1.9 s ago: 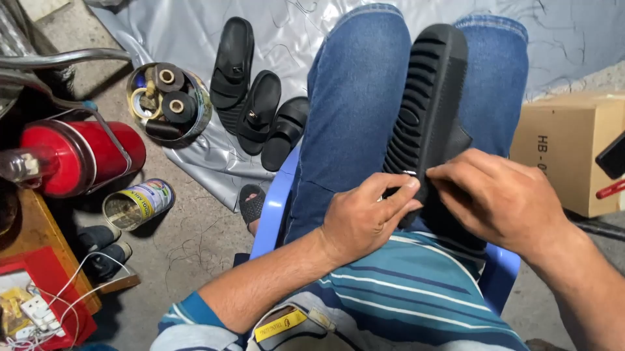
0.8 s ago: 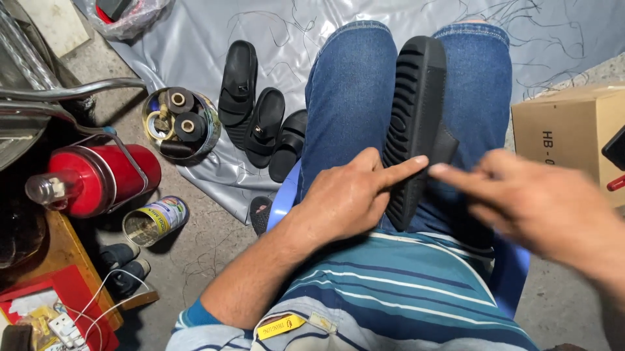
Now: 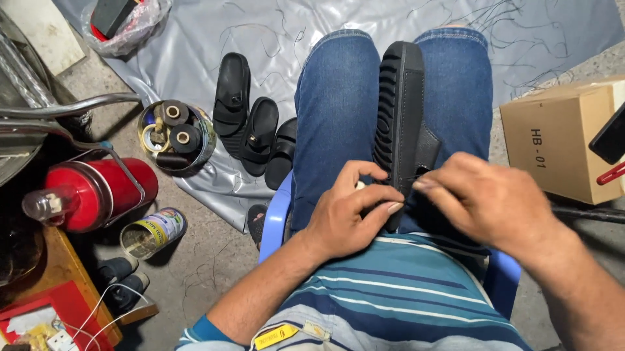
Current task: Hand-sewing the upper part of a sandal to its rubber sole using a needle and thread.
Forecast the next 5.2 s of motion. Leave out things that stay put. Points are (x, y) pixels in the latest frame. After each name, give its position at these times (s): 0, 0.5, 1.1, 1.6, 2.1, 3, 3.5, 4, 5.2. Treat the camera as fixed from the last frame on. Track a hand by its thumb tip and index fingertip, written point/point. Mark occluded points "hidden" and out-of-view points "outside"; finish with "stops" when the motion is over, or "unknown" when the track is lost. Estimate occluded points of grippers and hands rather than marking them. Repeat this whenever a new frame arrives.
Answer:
sewing awl needle: (422, 186) (426, 190) (432, 196) (431, 171) (426, 173) (411, 175) (411, 174) (409, 172) (439, 163)
black sewing thread: (410, 183) (414, 182) (418, 181) hidden hidden hidden hidden (388, 179) (430, 165)
left hand: (394, 204)/(399, 197) (383, 205)/(388, 197) (367, 210)/(375, 203) (350, 217)/(370, 226) (374, 193)/(388, 169) (396, 197)/(388, 174) (397, 198)/(396, 178) (372, 195)/(376, 180) (414, 177)/(421, 167)
right hand: (421, 197)/(421, 190) (504, 156)/(508, 138) (428, 200)/(424, 181) (417, 171)/(413, 161) (411, 172)/(410, 167) (444, 182)/(408, 166) (438, 182)/(414, 167) (422, 183)/(415, 165) (484, 187)/(442, 151)

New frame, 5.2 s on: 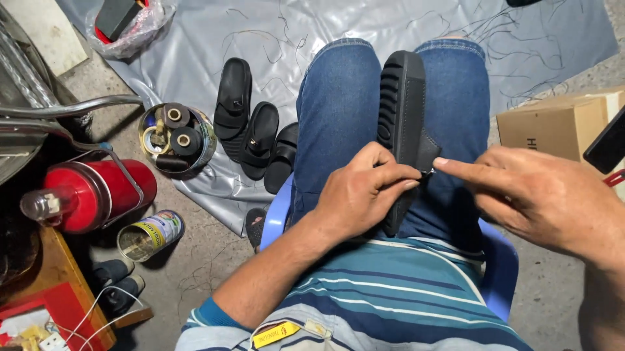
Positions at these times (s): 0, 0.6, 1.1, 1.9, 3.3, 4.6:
black rubber sandal: (403, 139) (402, 141) (405, 146) (401, 125) (416, 135) (414, 132)
sewing awl needle: (436, 171) (412, 200) (423, 189) (442, 170) (424, 177) (409, 169)
black sewing thread: (428, 173) (405, 195) (417, 177) hidden hidden (394, 163)
left hand: (413, 185)/(419, 174) (397, 206)/(399, 197) (378, 200)/(383, 172) (375, 180)/(392, 158) (412, 195)/(406, 175) (387, 167)/(391, 155)
right hand: (480, 195)/(439, 160) (414, 198)/(417, 189) (466, 170)/(467, 146) (418, 167)/(416, 163) (455, 189)/(424, 166) (440, 186)/(423, 164)

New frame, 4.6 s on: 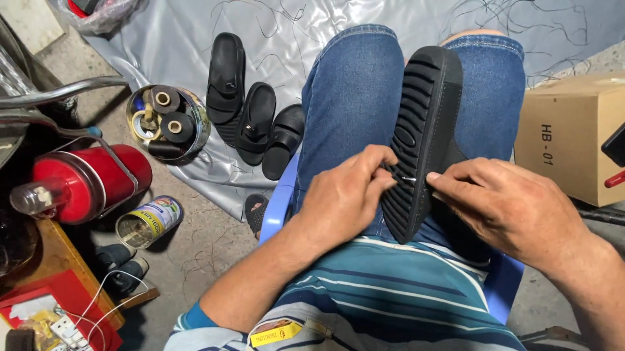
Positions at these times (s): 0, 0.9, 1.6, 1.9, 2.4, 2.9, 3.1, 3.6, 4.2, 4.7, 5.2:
sewing awl needle: (416, 180) (458, 189) (621, 225) (456, 198) (469, 179) (457, 174) (443, 183) (432, 179) (429, 177) (418, 175) hidden
black sewing thread: (400, 178) hidden hidden (430, 191) (407, 188) (385, 184) (354, 185) (426, 188) hidden hidden hidden
left hand: (392, 183)/(398, 168) (430, 188)/(437, 183) (399, 224)/(404, 221) (393, 223)/(406, 199) (406, 241)/(422, 191) (337, 183)/(348, 188) (308, 152)/(303, 140) (420, 207)/(410, 179) (416, 204)/(415, 185) (367, 205)/(373, 206) (394, 195)/(442, 160)
right hand: (449, 201)/(432, 176) (462, 211)/(452, 180) (513, 194)/(510, 166) (454, 202)/(450, 181) (439, 178)/(439, 172) (460, 207)/(441, 171) (478, 196)/(440, 172) (474, 189)/(432, 171) (448, 182)/(438, 171) (456, 192)/(436, 171) (455, 195)/(437, 171)

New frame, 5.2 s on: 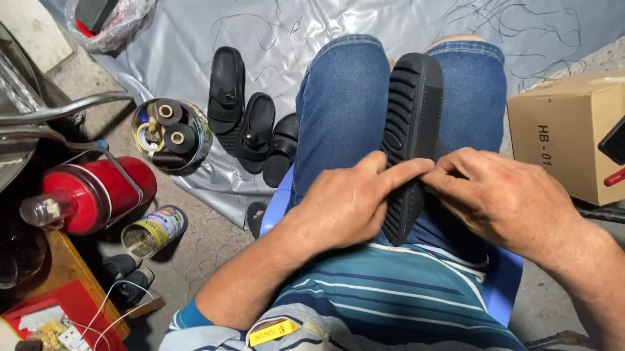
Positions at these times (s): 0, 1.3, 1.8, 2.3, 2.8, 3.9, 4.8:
sewing awl needle: hidden (458, 200) (466, 192) (467, 181) (469, 168) (422, 175) (418, 177)
black sewing thread: hidden (422, 196) (418, 200) (430, 184) hidden (416, 184) hidden
left hand: (381, 196)/(425, 161) (414, 192)/(423, 183) (398, 211)/(403, 205) (376, 201)/(393, 177) (379, 272)/(393, 286) (385, 192)/(381, 161) (403, 201)/(401, 181)
right hand: (442, 195)/(423, 172) (434, 201)/(433, 205) (434, 203)/(441, 210) (491, 198)/(503, 155) (442, 170)/(441, 161) (461, 189)/(427, 171) (449, 195)/(422, 168)

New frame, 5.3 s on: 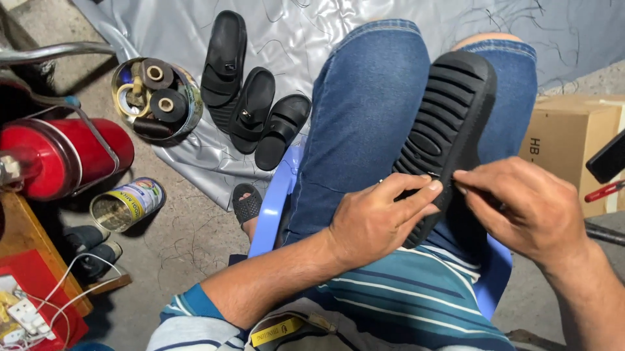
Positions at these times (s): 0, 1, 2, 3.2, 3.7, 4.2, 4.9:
sewing awl needle: (441, 176) hidden (456, 192) (498, 154) (499, 156) (454, 165) (444, 167)
left hand: (430, 208)/(435, 187) (416, 181)/(457, 153) (434, 199)/(440, 194) (435, 270)/(450, 272) (388, 188)/(426, 160) (421, 184)/(422, 156) (433, 190)/(436, 168)
right hand: (464, 187)/(458, 176) (512, 206)/(477, 165) (461, 186)/(469, 173) (487, 140)/(491, 135) (485, 157)/(489, 145) (495, 187)/(460, 160) (478, 191)/(453, 157)

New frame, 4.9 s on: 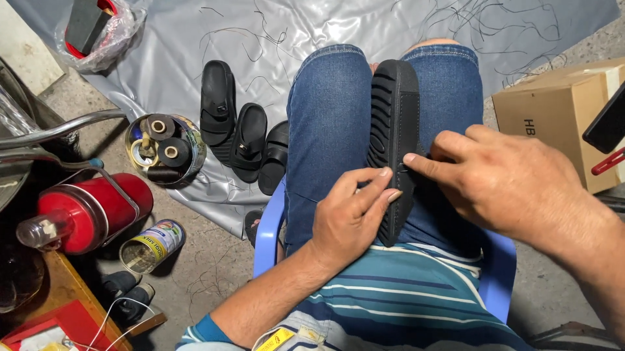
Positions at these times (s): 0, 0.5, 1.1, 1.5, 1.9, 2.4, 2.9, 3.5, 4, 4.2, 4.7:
black rubber sandal: (394, 149) (398, 147) (399, 145) (398, 148) (401, 151) (409, 153) (406, 154) (402, 151) stops
sewing awl needle: (405, 168) (395, 167) (409, 169) (415, 177) (421, 186) (429, 199) outside (466, 146) (475, 149) (526, 153) (416, 160)
black sewing thread: hidden hidden hidden (416, 170) (446, 162) (422, 184) (430, 164) (423, 163) (417, 162) (414, 162) (408, 163)
left hand: (394, 192)/(390, 172) (400, 196)/(395, 176) (383, 181)/(392, 169) (373, 182)/(412, 147) (421, 178)/(429, 161) (410, 203)/(414, 193) (387, 197)/(391, 166) (355, 235)/(379, 248) (357, 182)/(375, 157) (254, 140)/(259, 154) (402, 187)/(392, 162)
right hand: (441, 185)/(412, 157) (421, 170)/(417, 163) (440, 177)/(415, 159) (474, 188)/(434, 153) (498, 189)/(466, 146) (432, 188)/(430, 167) (597, 115)/(593, 79) (445, 134)/(443, 128) (448, 153)/(445, 142) (493, 179)/(487, 122) (454, 168)/(426, 159)

